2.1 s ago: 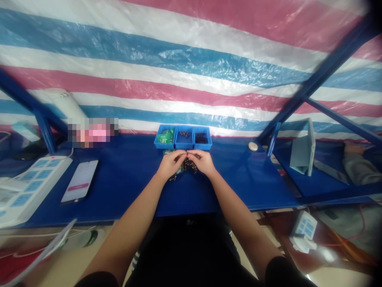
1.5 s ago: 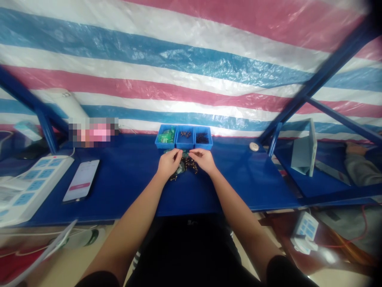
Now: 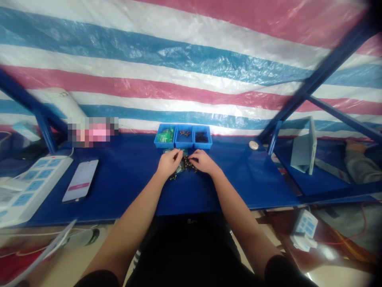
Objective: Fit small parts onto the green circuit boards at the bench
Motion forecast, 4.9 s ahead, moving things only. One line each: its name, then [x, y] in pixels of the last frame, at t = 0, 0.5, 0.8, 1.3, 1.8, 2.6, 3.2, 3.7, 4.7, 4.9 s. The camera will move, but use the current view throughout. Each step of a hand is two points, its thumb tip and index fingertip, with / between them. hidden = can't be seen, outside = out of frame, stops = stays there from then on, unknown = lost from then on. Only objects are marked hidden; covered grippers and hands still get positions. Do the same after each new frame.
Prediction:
right hand: [191, 161]/[188, 160] [191, 158]/[190, 160] [189, 153]/[187, 154] stops

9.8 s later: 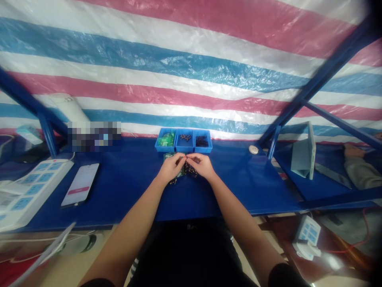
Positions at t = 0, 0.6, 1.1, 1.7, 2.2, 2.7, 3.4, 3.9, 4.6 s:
right hand: [188, 160]/[187, 157] [187, 159]/[187, 155] [195, 160]/[192, 157] [194, 161]/[193, 161] [198, 155]/[196, 157] [190, 156]/[191, 155] [189, 159]/[188, 155] stops

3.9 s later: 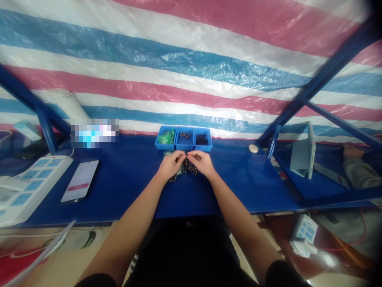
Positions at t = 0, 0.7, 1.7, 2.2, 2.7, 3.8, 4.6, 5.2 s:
small black component: [187, 155] [187, 154] [187, 156] [187, 155] [187, 154] [187, 155] [188, 154] [191, 137]
right hand: [188, 157]/[188, 154] [188, 157]/[187, 155] [188, 158]/[187, 155] [188, 157]/[187, 154] [188, 157]/[187, 154] [189, 157]/[188, 154] [189, 156]/[188, 153] [193, 138]/[191, 137]

